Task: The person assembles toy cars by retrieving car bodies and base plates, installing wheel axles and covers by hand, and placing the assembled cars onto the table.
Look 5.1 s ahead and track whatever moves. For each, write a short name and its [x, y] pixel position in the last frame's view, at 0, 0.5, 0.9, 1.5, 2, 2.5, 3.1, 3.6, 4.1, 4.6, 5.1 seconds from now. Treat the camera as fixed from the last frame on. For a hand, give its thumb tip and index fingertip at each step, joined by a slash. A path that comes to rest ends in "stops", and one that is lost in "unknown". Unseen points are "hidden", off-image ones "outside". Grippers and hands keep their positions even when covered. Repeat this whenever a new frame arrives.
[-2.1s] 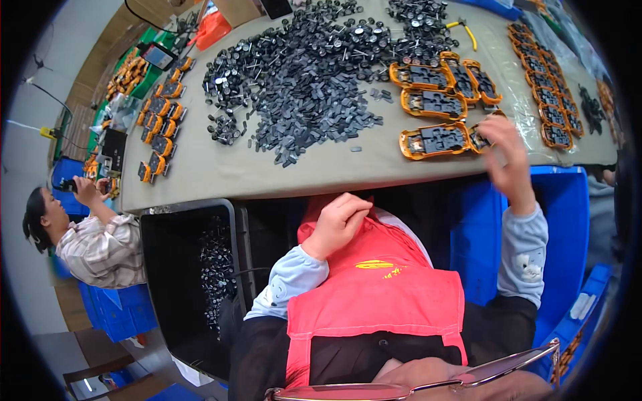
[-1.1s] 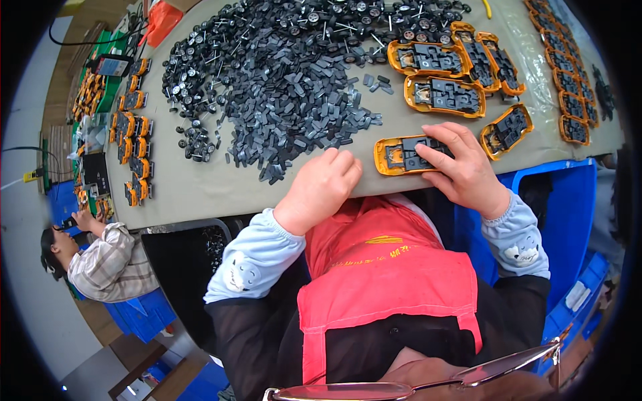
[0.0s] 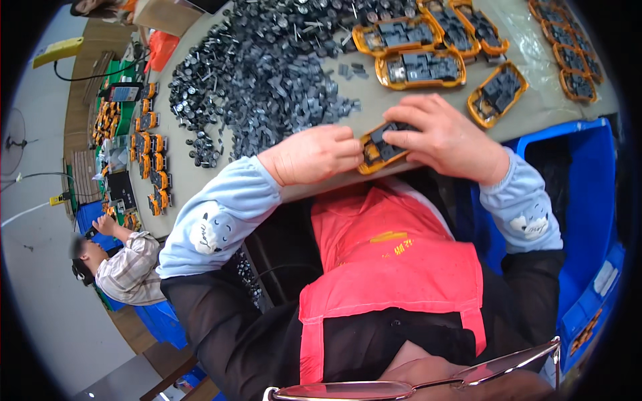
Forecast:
orange toy car body: [391, 143] [387, 146] [387, 146] [387, 146] [387, 146] [386, 141] [386, 141] [390, 140] [366, 135] [384, 136] [383, 139]
black base plate: hidden hidden hidden hidden hidden hidden hidden hidden hidden [556, 195] [443, 120]
axle with black wheels: hidden hidden [205, 132] [178, 116] [328, 167] [359, 145] [361, 147] [351, 144] [342, 142] [357, 144] [367, 145]
axle with black wheels: hidden hidden [299, 14] outside [437, 115] [422, 126] [416, 133] [413, 134] [381, 131] [403, 131] [411, 137]
left hand: [341, 169]/[358, 160] [299, 151]/[306, 136] [212, 134]/[212, 132] [181, 116]/[184, 114] [335, 185]/[330, 174] [370, 163]/[358, 126] [372, 162]/[369, 125] [365, 163]/[363, 129] [343, 160]/[336, 123] [359, 161]/[351, 125] [371, 164]/[357, 124]
right hand: [418, 158]/[394, 139] [376, 75]/[355, 59] [303, 13]/[305, 11] outside [451, 135]/[445, 123] [438, 147]/[434, 137] [432, 153]/[429, 142] [476, 154]/[470, 110] [526, 205]/[532, 197] [556, 200]/[559, 190] [450, 147]/[449, 118]

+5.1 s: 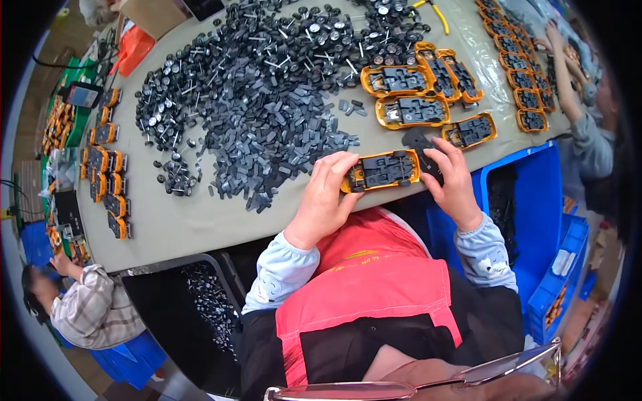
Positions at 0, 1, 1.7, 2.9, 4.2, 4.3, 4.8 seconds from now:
orange toy car body: [381, 171] [371, 174] [388, 166] [136, 237] [119, 243] stops
orange toy car body: [412, 110] [412, 110] [412, 110] [412, 110] [394, 153] stops
black base plate: [423, 152] [370, 173] [389, 165] [132, 238] [116, 242] stops
left hand: [359, 193]/[357, 156] [363, 191]/[355, 144] [374, 185]/[375, 168] [130, 239]/[132, 231] [326, 171]/[324, 168] [322, 169]/[319, 168] [305, 182]/[312, 176]
right hand: [427, 175]/[431, 152] [399, 186]/[381, 169] [401, 182]/[395, 141] [392, 168]/[386, 163] [406, 171]/[402, 149] stops

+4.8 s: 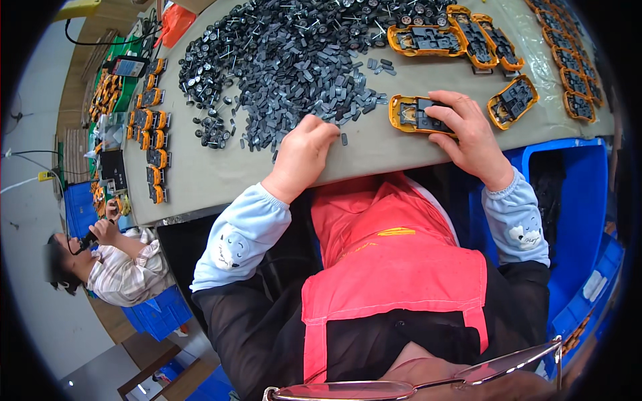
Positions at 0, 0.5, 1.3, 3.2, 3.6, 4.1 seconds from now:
orange toy car body: [424, 114] [418, 122] [419, 128] [425, 124] stops
axle with black wheels: hidden hidden hidden [297, 25] [300, 72] [396, 126]
axle with black wheels: hidden hidden hidden hidden [345, 4] [452, 113]
small flat gray piece: [344, 139] [372, 133] [394, 130] hidden hidden hidden
left hand: [333, 140]/[340, 135] [357, 142]/[370, 133] [374, 150]/[378, 144] [297, 21]/[302, 16] [304, 74]/[306, 64] [399, 143]/[406, 104]
right hand: [439, 137]/[433, 110] [437, 140]/[426, 119] [436, 148]/[424, 127] [378, 42]/[375, 36] [356, 11]/[357, 6] [464, 133]/[461, 122]

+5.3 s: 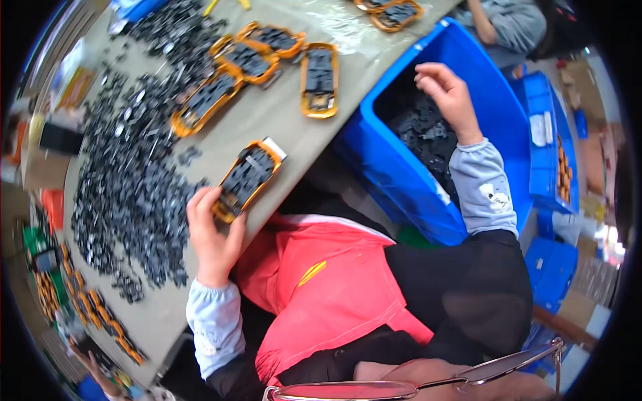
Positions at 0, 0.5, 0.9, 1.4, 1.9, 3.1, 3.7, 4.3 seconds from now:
orange toy car body: [247, 179] [240, 183] [242, 177] [239, 184] [239, 184] [243, 196] [248, 190] [237, 200]
black base plate: hidden hidden [424, 134] [376, 120] [317, 237] [254, 177] [250, 172] [250, 171]
axle with black wheels: [232, 200] [226, 204] [227, 199] [224, 204] [222, 209] [228, 210] [233, 204] [226, 210]
axle with black wheels: [257, 163] [248, 171] [250, 164] [245, 172] [245, 172] hidden hidden hidden
left hand: [240, 215]/[219, 190] [235, 220]/[215, 194] [237, 214]/[217, 188] [265, 232]/[237, 207] [310, 249]/[309, 247] [220, 231]/[223, 220] [226, 230]/[226, 225] [223, 240]/[213, 215]
right hand: [419, 86]/[415, 73] [411, 130]/[401, 115] [425, 136]/[431, 124] [379, 146]/[361, 127] [349, 236]/[320, 229] [279, 183]/[249, 164] stops

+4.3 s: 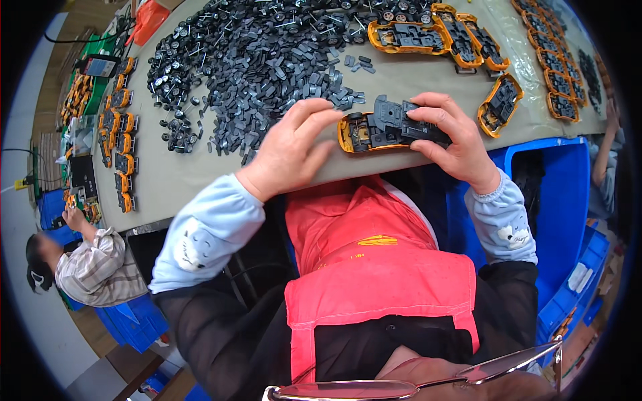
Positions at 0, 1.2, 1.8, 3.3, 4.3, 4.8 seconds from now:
orange toy car body: [377, 132] [385, 131] [388, 134] [389, 129] [216, 157] [169, 179]
black base plate: [409, 120] [383, 130] [389, 135] [394, 129] [206, 161] [163, 180]
left hand: [330, 155]/[345, 127] [363, 154]/[361, 118] [371, 159]/[377, 143] [388, 149]/[384, 115] [208, 155]/[223, 140] [164, 175]/[169, 177]
right hand: [417, 146]/[414, 114] [413, 151]/[404, 94] [404, 128]/[401, 116] [403, 128]/[393, 110] [420, 112]/[415, 109] [423, 104]/[421, 106]

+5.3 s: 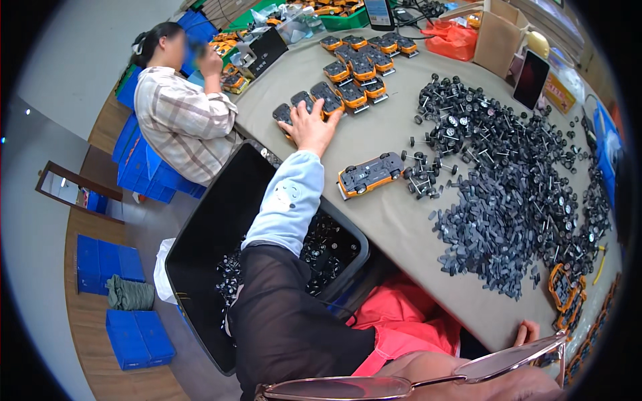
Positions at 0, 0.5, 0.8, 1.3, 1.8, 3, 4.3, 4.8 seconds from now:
orange toy car body: [284, 116] [281, 94] stops
orange toy car body: [370, 175] [370, 175] [376, 168] [308, 109] stops
orange toy car body: [547, 354] [547, 354] [547, 354] [547, 354] [549, 350] [531, 320] [519, 326] [517, 328]
black base plate: [283, 113] [280, 91] stops
black base plate: [370, 172] [370, 172] [376, 165] [307, 106] stops
small flat gray piece: hidden hidden hidden hidden hidden [501, 292] [512, 317] [510, 314]
orange toy car with black base: [303, 103] [299, 90] [297, 83] stops
orange toy car with black base: [326, 99] [303, 76] [306, 78] [306, 78] [306, 78] [306, 78] hidden hidden
left hand: [341, 115]/[322, 102] [314, 85]/[303, 75] [361, 195]/[378, 176] [442, 336]/[477, 324] unknown
right hand: [526, 328]/[525, 327] [519, 330]/[520, 328] [524, 327]/[524, 326] [511, 319]/[513, 315] [546, 366]/[558, 356] [523, 337]/[544, 324] [514, 341]/[534, 323] [512, 346]/[531, 327]

